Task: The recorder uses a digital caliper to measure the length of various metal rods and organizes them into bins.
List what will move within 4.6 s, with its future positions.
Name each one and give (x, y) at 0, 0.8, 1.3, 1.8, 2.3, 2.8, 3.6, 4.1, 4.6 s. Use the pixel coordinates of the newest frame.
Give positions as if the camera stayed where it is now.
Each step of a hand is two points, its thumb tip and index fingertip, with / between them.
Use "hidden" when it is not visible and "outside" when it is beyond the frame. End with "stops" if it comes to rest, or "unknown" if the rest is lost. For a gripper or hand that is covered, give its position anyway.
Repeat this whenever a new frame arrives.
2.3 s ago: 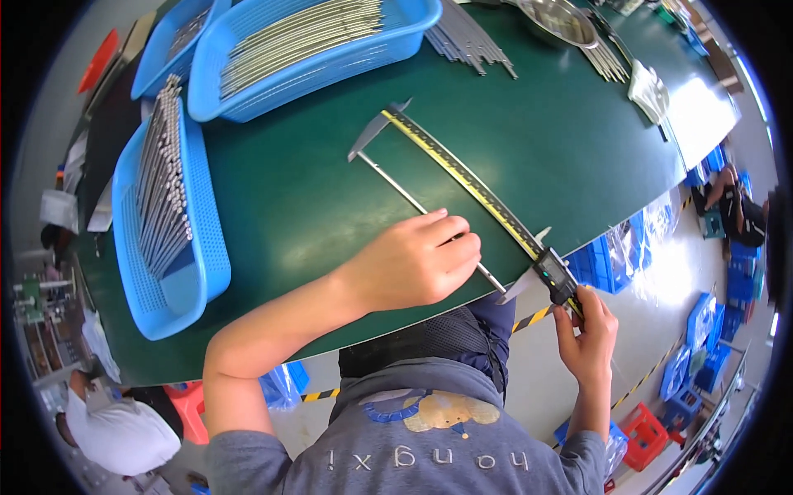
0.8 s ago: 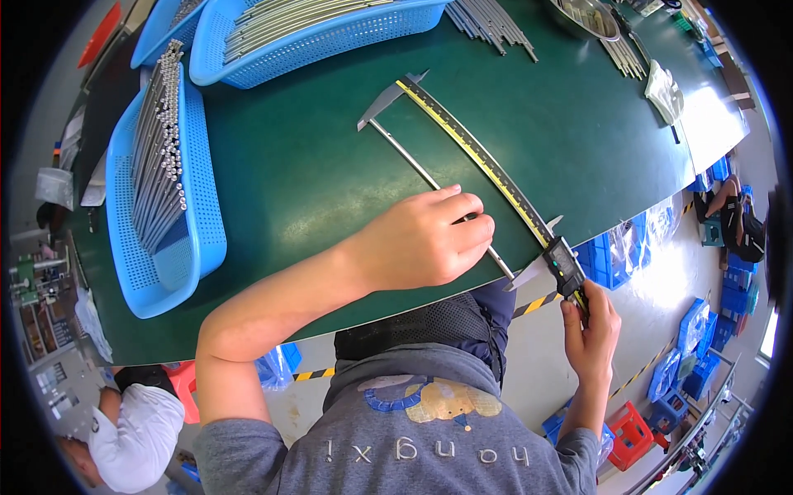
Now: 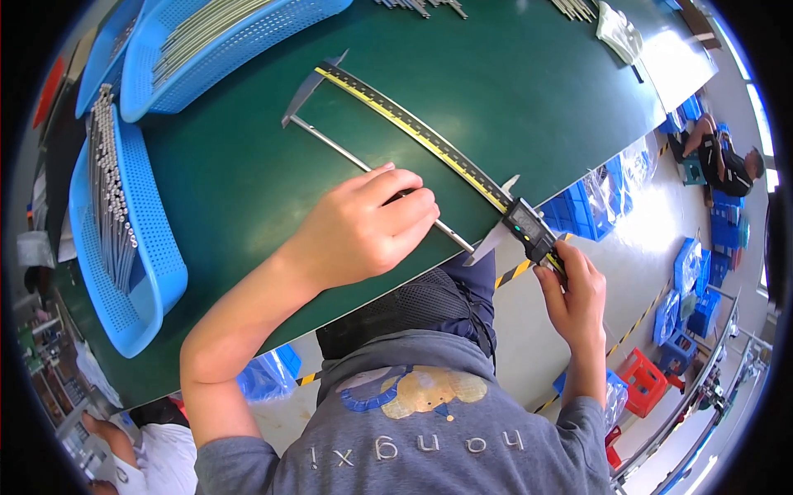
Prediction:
digital caliper: (446, 153) (427, 169) (429, 168) (421, 156) (407, 133) (407, 133) (434, 142) (433, 142) (429, 148)
thin metal rod: (383, 179) (375, 197) (375, 197) (367, 189) outside hidden hidden hidden hidden
thin metal rod: hidden hidden hidden hidden hidden (102, 194) (364, 208) (364, 199) (362, 194)
left hand: (417, 223)/(426, 211) (399, 236)/(427, 191) (396, 238)/(424, 190) (404, 230)/(410, 214) outside (106, 181)/(107, 173) (420, 266)/(424, 258) (422, 257)/(418, 248) (415, 240)/(419, 233)
right hand: (536, 268)/(553, 247) (518, 270)/(540, 253) (510, 278)/(537, 251) (520, 256)/(541, 236) (523, 214)/(543, 201) (525, 212)/(544, 198) (537, 237)/(554, 218) (536, 237)/(553, 220) (539, 250)/(551, 228)

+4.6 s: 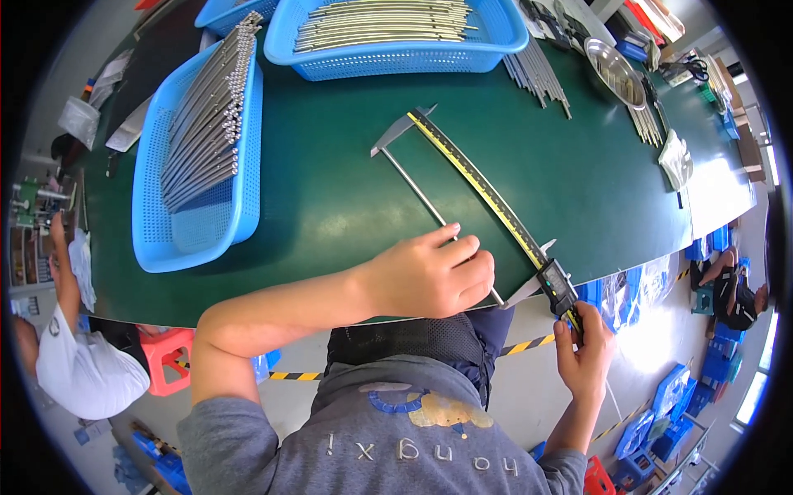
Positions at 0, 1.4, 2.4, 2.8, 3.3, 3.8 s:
digital caliper: (501, 210) (481, 218) (493, 210) (494, 190) stops
thin metal rod: (445, 225) (438, 228) (459, 125) (371, 23) hidden hidden
thin metal rod: hidden hidden hidden hidden (204, 108) (438, 228)
left hand: (472, 279)/(479, 274) (442, 262)/(474, 240) (449, 133)/(469, 115) (393, 28)/(396, 26) (212, 106)/(214, 98) (470, 291)/(482, 281)
right hand: (559, 322)/(574, 308) (530, 323)/(554, 314) (550, 301)/(568, 297) (555, 291)/(574, 287) stops

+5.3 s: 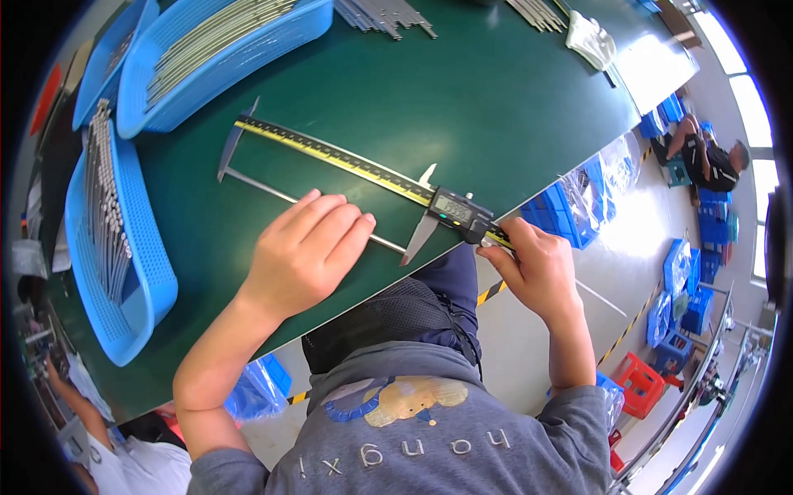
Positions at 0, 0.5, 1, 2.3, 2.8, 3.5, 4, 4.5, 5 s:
digital caliper: (368, 171) (365, 175) (373, 167) (389, 147) (389, 153) (387, 152) (380, 160) (380, 158) (371, 167)
thin metal rod: (313, 209) (312, 214) (246, 156) hidden hidden hidden hidden hidden hidden
thin metal rod: hidden hidden hidden (60, 141) (328, 219) (325, 212) (322, 205) (320, 203) (313, 209)
left hand: (352, 237)/(365, 218) (337, 239)/(350, 206) (292, 171)/(293, 153) (85, 111)/(82, 95) (408, 273)/(415, 259) (403, 259)/(407, 244) (392, 251)/(400, 236) (392, 253)/(387, 242) (375, 250)/(390, 235)
right hand: (480, 250)/(504, 238) (471, 264)/(497, 232) (484, 239)/(509, 228) (494, 220)/(520, 214) (494, 226)/(519, 218) (494, 228)/(519, 220) (495, 243)/(510, 225) (493, 242)/(508, 226) (486, 249)/(507, 234)

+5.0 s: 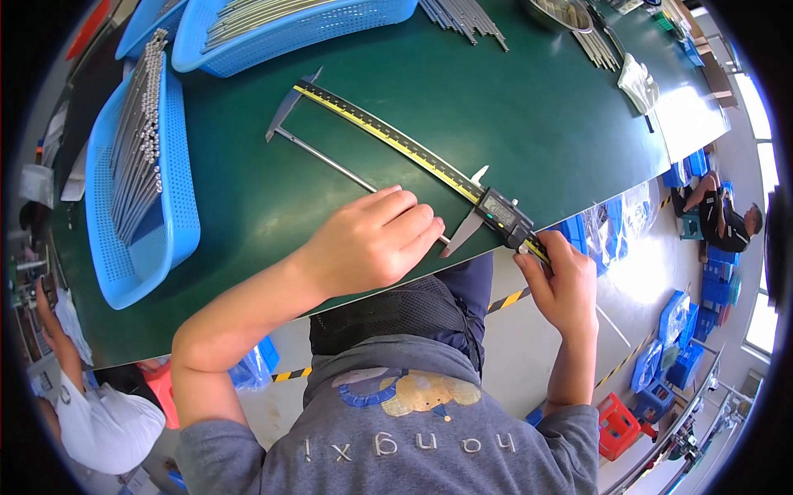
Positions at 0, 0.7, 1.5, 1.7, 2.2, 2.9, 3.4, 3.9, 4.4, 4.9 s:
digital caliper: (421, 157) (413, 163) (417, 161) (428, 154) (429, 142) (428, 141) (435, 147) (427, 142) (423, 142) (418, 152)
thin metal rod: (363, 184) (360, 187) (360, 185) (352, 142) (277, 7) hidden hidden hidden hidden hidden
thin metal rod: hidden hidden hidden hidden hidden (136, 99) (376, 210) (363, 180) stops
left hand: (416, 237)/(434, 224) (398, 232)/(428, 199) (398, 219)/(410, 205) (392, 161)/(413, 142) outside (136, 89)/(137, 80) (413, 249)/(417, 244) (402, 224)/(402, 217) (392, 216)/(405, 206) (388, 213)/(400, 203)
right hand: (517, 257)/(537, 247) (504, 257)/(529, 245) (509, 250)/(537, 244) (513, 237)/(541, 236) (520, 229)/(546, 229) (517, 229)/(544, 230) (519, 229)/(546, 230) (520, 230)/(547, 231) (523, 243)/(543, 233) (517, 251)/(536, 244)

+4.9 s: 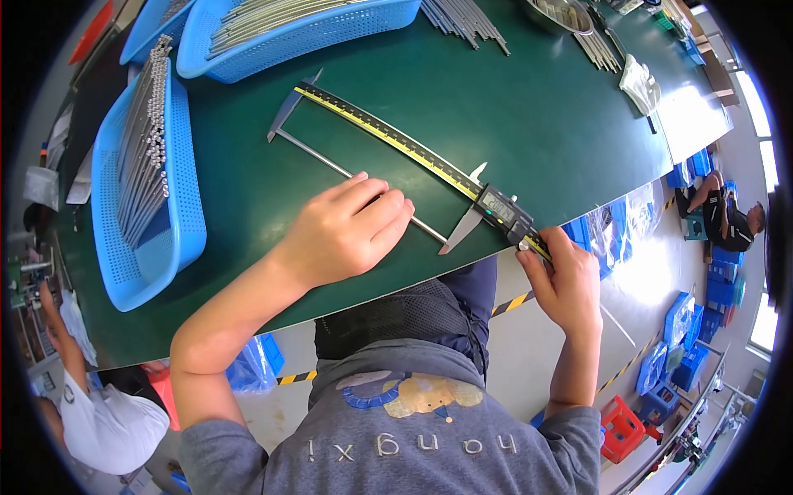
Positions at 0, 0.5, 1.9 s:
digital caliper: (421, 156) (416, 161) (430, 172)
thin metal rod: (362, 186) (358, 186) (475, 14)
left hand: (392, 218)/(404, 207) (380, 215)/(400, 191) (483, 25)/(485, 20)
right hand: (520, 254)/(540, 247) (509, 257)/(534, 248) (503, 244)/(534, 242)

